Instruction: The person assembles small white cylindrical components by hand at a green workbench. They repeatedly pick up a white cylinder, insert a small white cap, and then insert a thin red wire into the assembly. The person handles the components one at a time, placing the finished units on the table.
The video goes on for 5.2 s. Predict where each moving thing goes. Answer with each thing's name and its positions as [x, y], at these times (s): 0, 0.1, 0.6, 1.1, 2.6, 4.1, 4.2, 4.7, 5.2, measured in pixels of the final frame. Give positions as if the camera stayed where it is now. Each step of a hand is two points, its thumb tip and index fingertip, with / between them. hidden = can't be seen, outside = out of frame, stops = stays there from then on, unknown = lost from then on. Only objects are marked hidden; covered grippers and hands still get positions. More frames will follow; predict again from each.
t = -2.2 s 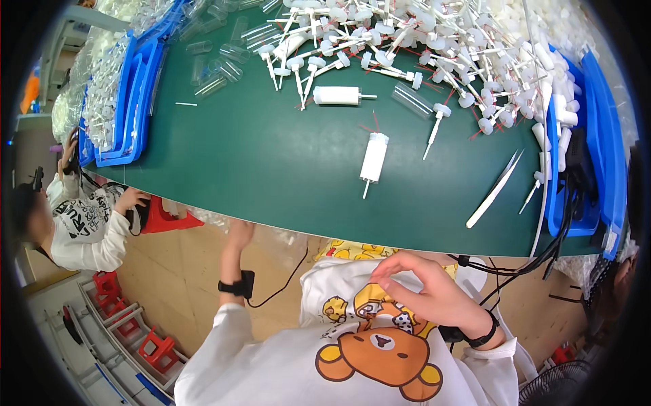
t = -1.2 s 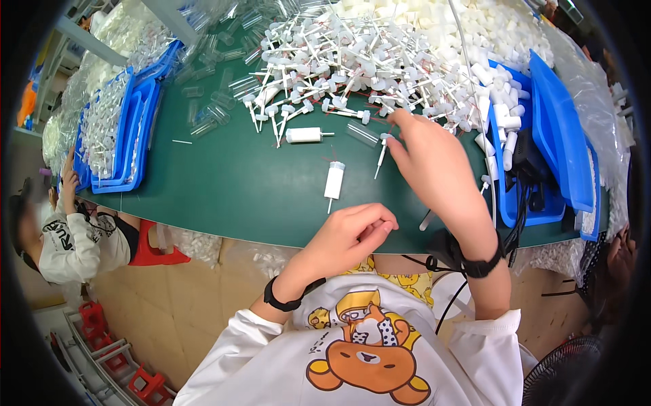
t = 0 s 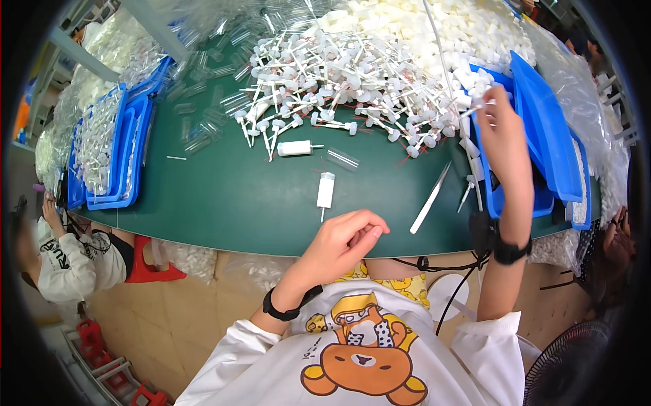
white stem with grey cap and red wires: [478, 108] [469, 137] [429, 248] [430, 246] [409, 220] [420, 226] [423, 225] [453, 218] [449, 224]
white cylinder: hidden [479, 114] [370, 216] [374, 229] [404, 230] [413, 233] [416, 231] [436, 219] [430, 219]
clear plastic tube: [342, 159] [342, 159] [342, 159] [342, 159] [342, 159] [342, 159] [342, 159] [361, 162] [402, 211]
left hand: [376, 232]/[381, 230] [375, 228]/[384, 209] [365, 226]/[362, 195] [374, 234]/[379, 211] [397, 222]/[403, 206] [406, 242]/[404, 224] [400, 237]/[399, 217] [350, 177]/[361, 151] [386, 227]/[403, 190]
right hand: [481, 107]/[487, 100] [482, 134]/[486, 121] [431, 238]/[439, 217] [429, 251]/[431, 215] [403, 226]/[409, 202] [399, 258]/[398, 215] [401, 247]/[403, 211] [426, 232]/[434, 205] [418, 228]/[429, 205]

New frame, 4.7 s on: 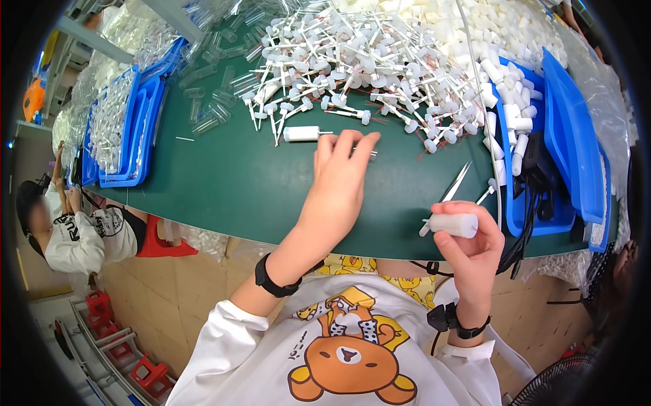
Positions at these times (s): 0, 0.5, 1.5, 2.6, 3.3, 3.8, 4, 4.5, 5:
white stem with grey cap and red wires: [466, 225] [461, 232] [443, 251] [414, 263] [416, 239] [412, 236] [411, 233] [412, 231] [392, 240]
white cylinder: [448, 224] [441, 225] [421, 251] [403, 266] [404, 255] [404, 247] [404, 249] [402, 252] [383, 255]
clear plastic tube: [372, 153] [410, 213] [409, 246] [404, 262] [406, 251] [408, 243] [407, 245] [406, 248] [384, 253]
left hand: [360, 168]/[374, 141] [392, 227]/[414, 189] [403, 265]/[410, 239] [404, 279]/[404, 252] [403, 246]/[417, 263] [397, 238]/[422, 249] [392, 236]/[412, 249] [403, 226]/[423, 245] [383, 223]/[393, 259]
right hand: [435, 238]/[447, 209] [427, 233]/[441, 209] [410, 271]/[419, 236] [406, 276]/[395, 239] [428, 249]/[360, 233] [422, 241]/[374, 215] [417, 240]/[367, 226] [423, 232]/[376, 220] [428, 231]/[374, 221]

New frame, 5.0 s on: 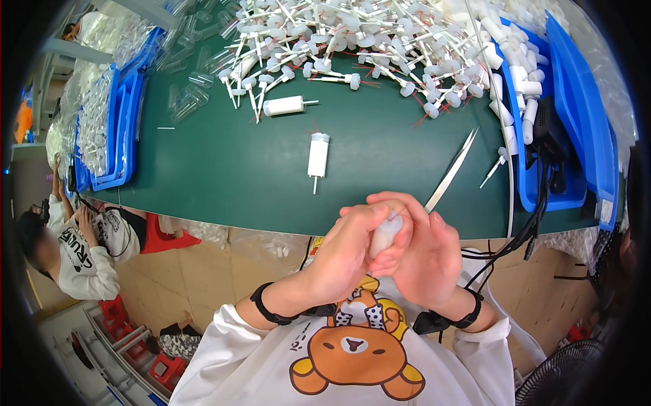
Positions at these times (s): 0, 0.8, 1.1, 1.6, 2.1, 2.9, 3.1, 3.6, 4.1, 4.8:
white stem with grey cap and red wires: [393, 221] [344, 241] [330, 256] [285, 272] hidden hidden hidden hidden hidden hidden
white cylinder: [382, 240] [335, 262] [328, 270] [283, 275] hidden hidden hidden hidden hidden hidden
clear plastic tube: [381, 242] [336, 263] [328, 271] [283, 275] hidden hidden hidden hidden hidden hidden
white stem with grey cap and red wires: [343, 79] [343, 79] [343, 79] [343, 79] [343, 79] [343, 79] [346, 81] hidden hidden [478, 194]
white cylinder: hidden hidden hidden hidden hidden hidden hidden hidden [510, 50] [425, 181]
left hand: [381, 203]/[395, 243] [336, 228]/[360, 255] [322, 275]/[355, 264] [305, 273]/[295, 272] [272, 263]/[265, 255] [282, 233]/[269, 222] [278, 228]/[270, 215] [264, 195]/[274, 194] [296, 224]/[301, 210] [422, 215]/[420, 136]
right hand: [434, 210]/[372, 199] [454, 205]/[408, 191] [443, 217]/[398, 204] [463, 218]/[415, 210] [468, 255]/[423, 231] [363, 102]/[367, 84] [378, 92]/[370, 76] [501, 39]/[506, 46] [513, 38]/[509, 48] [494, 214]/[465, 186]

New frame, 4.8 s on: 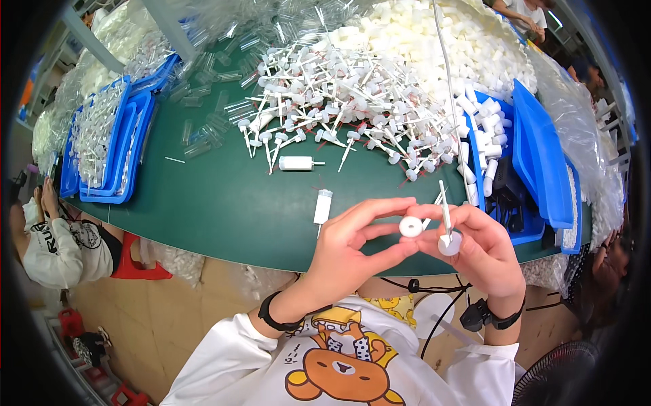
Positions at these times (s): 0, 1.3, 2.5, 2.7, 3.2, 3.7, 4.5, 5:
white stem with grey cap and red wires: [448, 229] [435, 256] [418, 261] [412, 255] [411, 252] [413, 252] [417, 247] [413, 246]
white cylinder: [410, 226] [408, 257] [402, 252] [399, 242] [405, 262] [406, 268] [408, 261] [402, 257]
left hand: [408, 250]/[408, 196] [402, 266]/[413, 230] [402, 265]/[408, 232] [401, 253]/[405, 226] [402, 257]/[407, 235] [403, 271]/[409, 241] [406, 270]/[405, 239] [404, 266]/[398, 251]
right hand: [458, 242]/[438, 228] [434, 272]/[453, 227] [409, 270]/[408, 245] [405, 263]/[406, 240] [406, 259]/[404, 236] [407, 265]/[410, 234] [418, 255]/[420, 241] [407, 273]/[413, 235]

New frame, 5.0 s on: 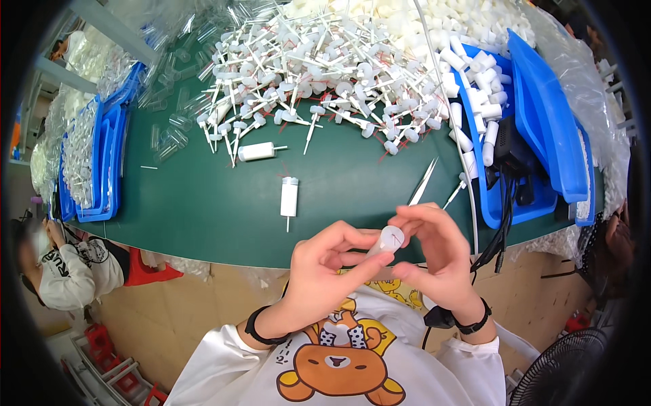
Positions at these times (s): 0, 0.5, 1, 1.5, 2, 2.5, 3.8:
white stem with grey cap and red wires: [392, 239] [507, 160] [468, 154] [459, 218] [429, 280] [407, 292] [412, 278]
white cylinder: [381, 250] [505, 169] [474, 168] [461, 225] [399, 274] [378, 279] [386, 277]
clear plastic tube: [175, 146] [175, 146] [175, 146] [178, 141] [285, 260] [352, 272] [363, 278]
left hand: [385, 260]/[378, 242] [390, 251]/[404, 223] [314, 239]/[324, 222] [175, 153]/[176, 133] [272, 269]/[274, 229] [343, 291]/[348, 252] [362, 296]/[355, 265]
right hand: [389, 268]/[393, 224] [488, 168]/[484, 165] [462, 171]/[462, 167] [442, 233]/[438, 206] [385, 295]/[398, 261] [372, 288]/[377, 272] [370, 292]/[376, 268]

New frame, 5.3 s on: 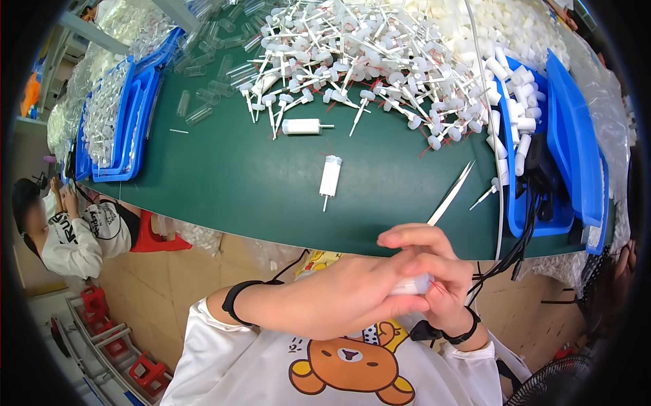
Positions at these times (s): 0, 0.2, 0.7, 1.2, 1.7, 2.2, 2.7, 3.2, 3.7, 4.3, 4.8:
white stem with grey cap and red wires: [423, 284] [416, 256] [416, 239] [410, 238] [405, 234] [413, 242] [410, 249] [412, 253] [390, 280] hidden hidden
white cylinder: [406, 286] [406, 264] [401, 256] [400, 257] [399, 258] [398, 259] [398, 275] [399, 272] [374, 292] hidden hidden
clear plastic tube: [404, 286] [404, 265] [400, 257] [399, 258] [398, 259] [397, 260] [398, 276] [398, 273] [373, 293] hidden hidden
left hand: [416, 306]/[414, 279] [410, 274]/[419, 276] [390, 231]/[410, 256] [407, 240]/[424, 255] [400, 241]/[413, 258] [408, 224]/[403, 271] [413, 251]/[416, 281] [408, 232]/[409, 278] [385, 266]/[395, 305] [262, 268]/[260, 268] [277, 242]/[276, 242]
right hand: [427, 290]/[393, 269] [433, 259]/[379, 231] [438, 237]/[380, 204] [428, 244]/[364, 217] [412, 243]/[370, 217] [427, 229]/[354, 228] [424, 253]/[359, 240] [437, 246]/[370, 265] [411, 276]/[366, 276] [424, 310]/[412, 290] [402, 302]/[393, 287]

